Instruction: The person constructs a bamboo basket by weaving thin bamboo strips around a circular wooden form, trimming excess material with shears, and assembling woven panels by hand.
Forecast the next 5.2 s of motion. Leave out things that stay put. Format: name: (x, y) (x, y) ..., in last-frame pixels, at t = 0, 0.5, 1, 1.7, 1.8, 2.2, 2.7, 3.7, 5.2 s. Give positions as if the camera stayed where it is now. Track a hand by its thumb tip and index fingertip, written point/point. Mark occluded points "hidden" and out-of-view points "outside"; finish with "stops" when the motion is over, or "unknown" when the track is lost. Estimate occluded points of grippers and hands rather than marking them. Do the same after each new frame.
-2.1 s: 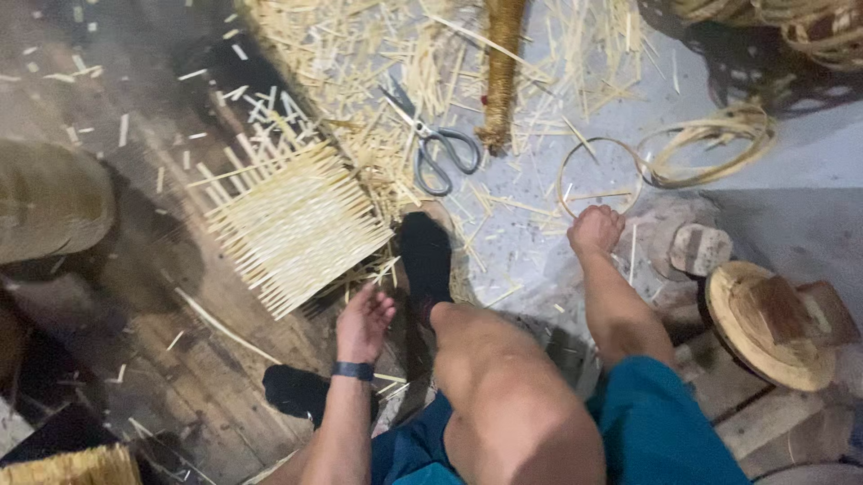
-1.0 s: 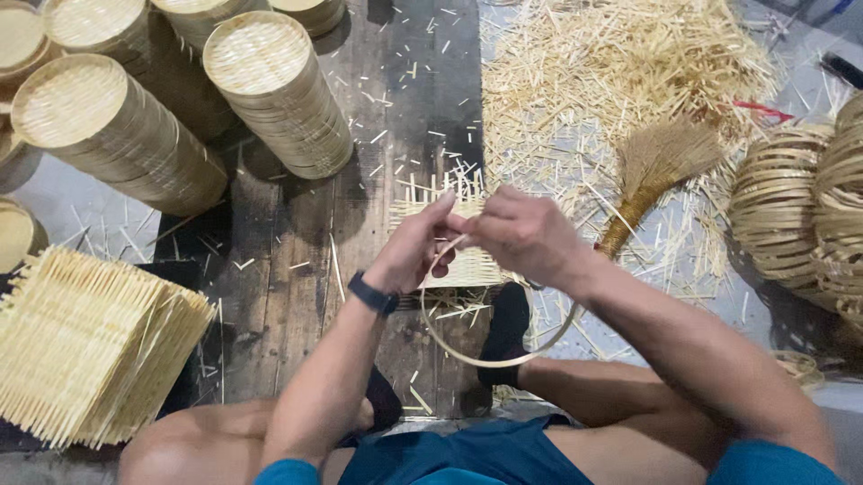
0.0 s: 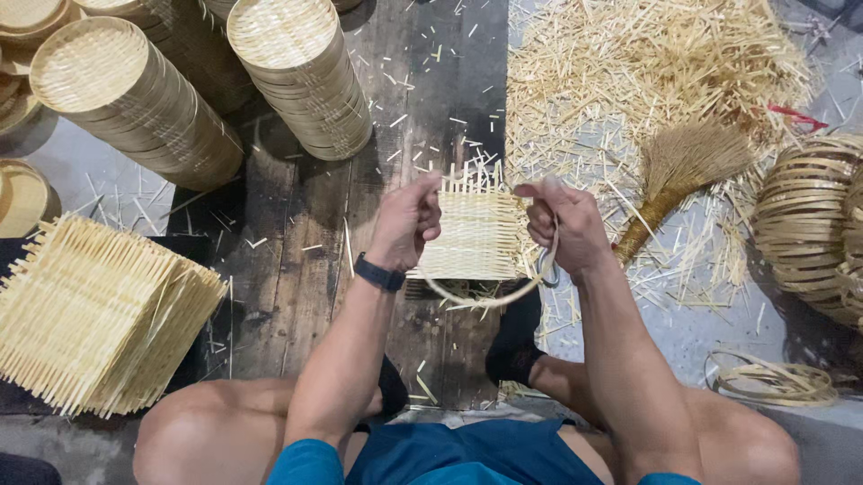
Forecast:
thin bamboo hoop: (483, 242) (480, 242) (477, 210) (454, 238) (455, 238) (455, 240) (453, 240) (458, 228) hidden
woven bamboo panel: (469, 232) (469, 232) (469, 232) (469, 232) (469, 232) (469, 232) (469, 232) (454, 217) (453, 232)
left hand: (435, 173)/(429, 196) (430, 173)/(427, 194) (417, 189)/(420, 207) (415, 237)/(410, 233) (416, 237)/(411, 233) (415, 238)/(409, 238) (414, 245)/(407, 238) (452, 208)/(449, 198) (455, 217)/(443, 200)
right hand: (544, 182)/(518, 198) (539, 187)/(512, 206) (543, 181)/(520, 193) (492, 235)/(495, 230) (494, 233)/(497, 228) (493, 238)/(495, 234) (493, 230)/(495, 229) (424, 270)/(436, 216) (488, 195)/(486, 193)

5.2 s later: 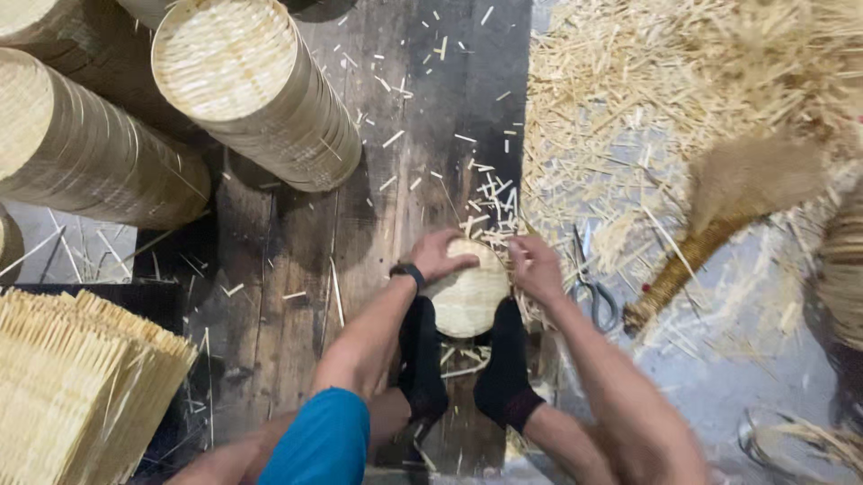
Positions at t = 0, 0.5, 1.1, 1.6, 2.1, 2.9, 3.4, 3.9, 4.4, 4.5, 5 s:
woven bamboo panel: (468, 287) (483, 330) hidden hidden hidden hidden hidden hidden hidden hidden hidden
large metal shears: (588, 286) (588, 286) (575, 289) (550, 324) (528, 294) (526, 294) (527, 295) (526, 294) (533, 288) (539, 289) (523, 287)
dark round wooden form: hidden (469, 301) (440, 286) (449, 298) stops
left hand: (471, 261)/(457, 236) (453, 343)/(463, 330) (479, 296)/(431, 252) (473, 337)/(465, 276) (486, 317)/(453, 266) (475, 340)/(482, 278) (476, 329)/(483, 282) (479, 331)/(488, 284) (479, 336)/(482, 283) (484, 320)/(459, 269) (484, 322)/(473, 277)
right hand: (511, 245)/(509, 239) (610, 345)/(614, 334) (560, 319)/(579, 310) (547, 337)/(562, 324) (543, 307)/(554, 302) (541, 307)/(553, 296) (541, 313)/(554, 302) (542, 312)/(558, 305) (548, 307)/(562, 303) (549, 306)/(564, 295) (535, 306)/(551, 292)

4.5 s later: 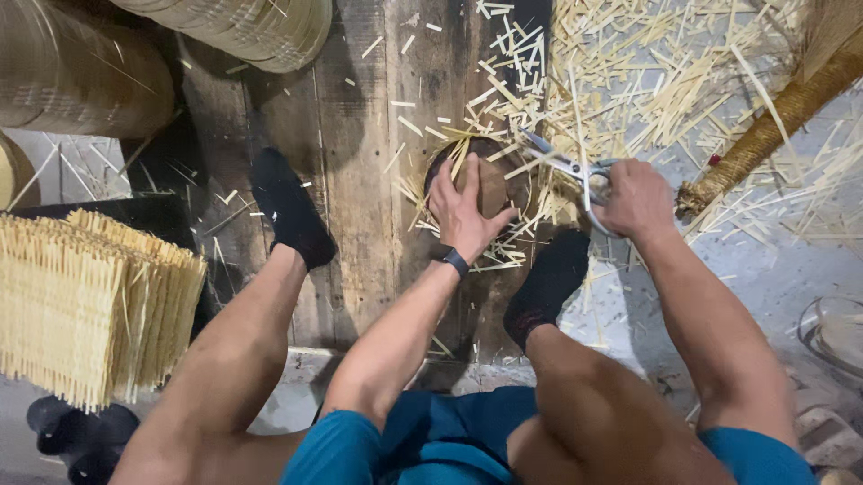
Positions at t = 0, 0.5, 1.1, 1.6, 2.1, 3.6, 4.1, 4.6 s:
large metal shears: (580, 171) (558, 170) (548, 168) (559, 170) (565, 175) (632, 157) stops
dark round wooden form: (476, 185) (476, 185) (478, 189) (477, 180) (480, 186) (495, 197) (495, 197) (496, 177)
left hand: (509, 212)/(476, 152) (508, 214)/(494, 161) (480, 233)/(511, 187) (513, 217)/(500, 156) (492, 227)/(513, 173) (452, 136)/(449, 129) (450, 182)/(443, 182) (470, 211)/(477, 214)
right hand: (592, 191)/(614, 177) (574, 192)/(597, 174) (569, 189)/(590, 173) (582, 189)/(599, 175) (580, 191)/(602, 174) (683, 132)/(667, 125) (545, 202)/(547, 203) (529, 210)/(525, 211)

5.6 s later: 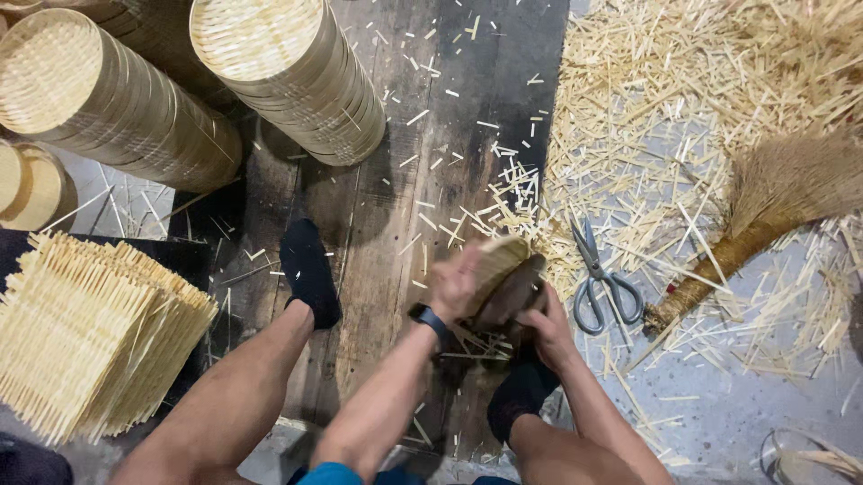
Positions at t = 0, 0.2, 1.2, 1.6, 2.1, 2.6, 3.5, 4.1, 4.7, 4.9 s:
thin bamboo hoop: (491, 273) (421, 239) (491, 267) (477, 167) (235, 25) (241, 33) hidden hidden hidden hidden
woven bamboo panel: (491, 273) (421, 239) (490, 267) (476, 167) (250, 23) (256, 31) (261, 60) (256, 75) (232, 83) (220, 85)
dark round wooden form: (514, 292) (531, 292) (512, 311) (493, 284) stops
tall stack of round bamboo trays: (290, 74) (290, 74) (290, 74) (290, 74) (290, 74) (290, 74) (284, 100) (274, 105) (257, 117) (251, 120)
left hand: (478, 255)/(479, 240) (385, 216)/(394, 221) (497, 323)/(505, 301) (425, 229)/(424, 228) (253, 62)/(266, 54) (257, 79)/(269, 76) (374, 165)/(388, 144) (330, 176)/(365, 141) (344, 170)/(343, 147) (345, 170)/(341, 149)
right hand: (517, 315)/(532, 279) (545, 302)/(537, 288) (530, 332)/(537, 316) (533, 330)/(534, 322) (533, 329)/(535, 318) (533, 328)/(534, 320) (524, 345)/(525, 340) (532, 342)/(533, 335) stops

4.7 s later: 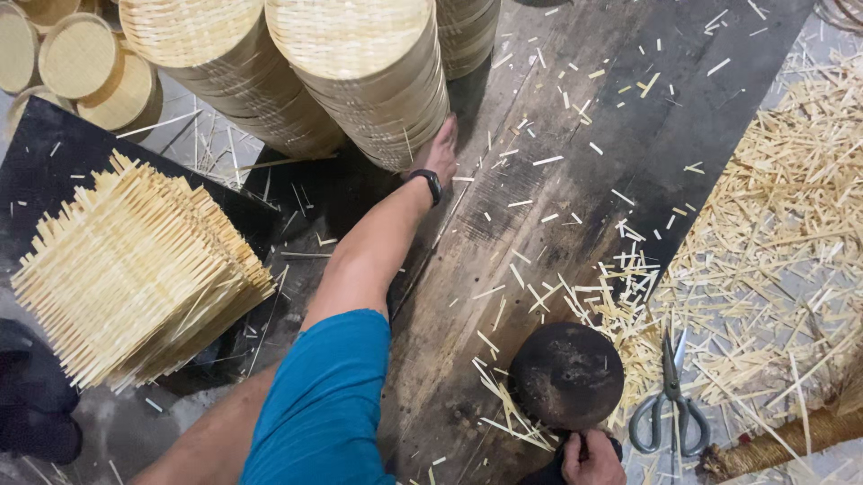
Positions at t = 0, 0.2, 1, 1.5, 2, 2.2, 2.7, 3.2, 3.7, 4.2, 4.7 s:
tall stack of round bamboo trays: (367, 81) (357, 79) (398, 162) stops
small stack of woven bamboo panels: hidden hidden (86, 296) (72, 312) outside (210, 354) (408, 267) (444, 347) (444, 347) (382, 284) (355, 285)
woven bamboo panel: hidden hidden hidden hidden hidden hidden hidden (365, 245) (571, 357) (565, 364) (562, 361)
left hand: (432, 167)/(441, 141) (431, 165)/(436, 139) (209, 339)/(128, 271) (170, 334)/(132, 273) (95, 324)/(62, 285) (247, 331)/(245, 310) (378, 285)/(349, 258) (337, 247)/(325, 246) (516, 342)/(495, 289) (449, 322)/(462, 298) (443, 296)/(464, 271)
right hand: (574, 436)/(576, 424) (575, 434)/(578, 427) (579, 432)/(583, 426) (572, 448)/(573, 436) (576, 444)/(575, 436) (577, 447)/(577, 440) (567, 453)/(567, 442) (591, 455)/(595, 443) (650, 407)/(623, 390) (622, 405)/(624, 406) (627, 400)/(630, 397)

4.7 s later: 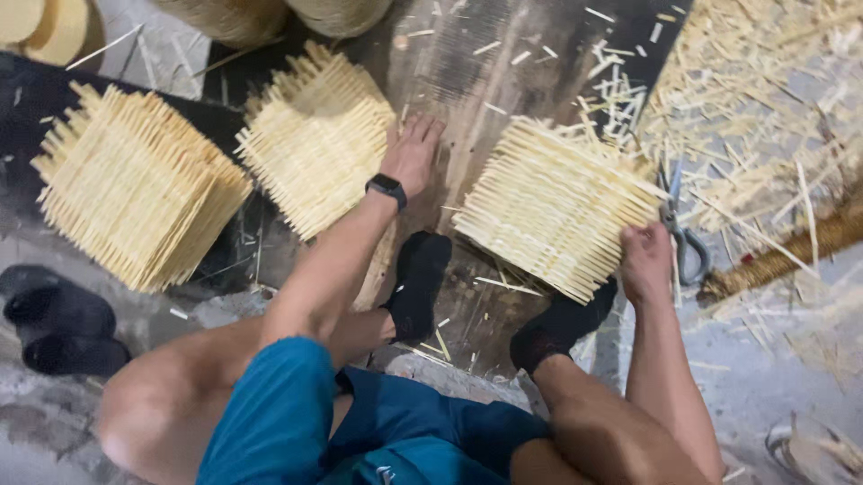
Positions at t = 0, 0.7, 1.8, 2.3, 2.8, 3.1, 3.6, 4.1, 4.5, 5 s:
bundle of bamboo hoops: (816, 451) (816, 451) (816, 451) (843, 472) (776, 369) (811, 370) (749, 390) stops
thin bamboo hoop: hidden hidden hidden hidden hidden (805, 321) (658, 312) (589, 325) (595, 331) (602, 180)
left hand: (426, 161)/(441, 128) (499, 213)/(495, 197) (513, 252)/(554, 227) (510, 269)/(549, 238) (510, 266)/(548, 232) (544, 251)/(563, 217) (650, 219)/(655, 218) (589, 182)/(569, 251) (586, 175)/(567, 248) (522, 125)/(536, 146)
right hand: (628, 232)/(632, 229) (602, 242)/(612, 229) (608, 239)/(623, 230) (763, 476)/(809, 467) (719, 373)/(717, 371) (733, 373)/(732, 349) (685, 261)/(706, 228) (584, 259)/(583, 242) (584, 256)/(575, 243) (730, 202)/(681, 197)

